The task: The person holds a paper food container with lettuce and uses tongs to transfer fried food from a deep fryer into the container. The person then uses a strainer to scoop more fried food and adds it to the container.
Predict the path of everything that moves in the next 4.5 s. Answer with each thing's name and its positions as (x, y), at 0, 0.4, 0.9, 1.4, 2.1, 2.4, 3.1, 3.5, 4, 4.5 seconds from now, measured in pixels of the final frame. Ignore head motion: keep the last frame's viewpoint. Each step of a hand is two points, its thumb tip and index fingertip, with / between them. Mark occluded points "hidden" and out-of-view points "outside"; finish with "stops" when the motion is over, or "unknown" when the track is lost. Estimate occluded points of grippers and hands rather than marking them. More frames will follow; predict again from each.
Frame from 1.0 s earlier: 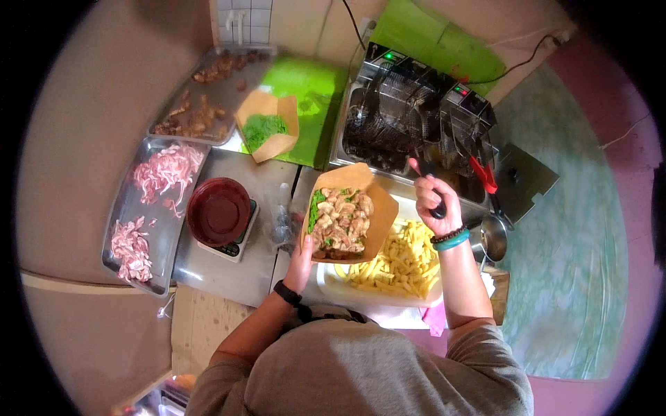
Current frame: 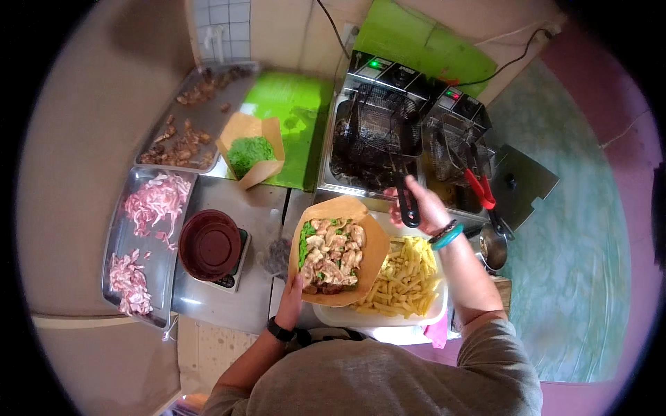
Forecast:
brown paper container with fried meat and lettuce: (336, 253) (335, 261) (334, 271) (340, 266) (338, 261) (339, 259) (334, 259) (337, 259) (343, 267) (362, 286)
metal tongs with red handles: (472, 179) (475, 181) (477, 183) (479, 184) (499, 130) (446, 128) (451, 112) (437, 214) (507, 153) (477, 171)
piece of fried meat: hidden hidden hidden hidden hidden hidden (374, 129) (344, 231) (364, 251) (389, 271)
left hand: (295, 277)/(304, 274) (298, 283)/(305, 288) (297, 294)/(300, 294) (298, 289)/(306, 288) (299, 281)/(306, 266) (301, 281)/(305, 266) (302, 279)/(305, 262) (297, 279)/(301, 264) (301, 291)/(307, 279) (314, 308)/(321, 299)
right hand: (409, 176)/(397, 193) (412, 88)/(420, 90) (399, 82)/(405, 70) (466, 177)/(485, 150) (533, 150)/(526, 133) (484, 109)/(471, 102) (515, 121)/(501, 104) (522, 217)/(509, 192) (548, 204)/(548, 184) (493, 179)/(497, 181)

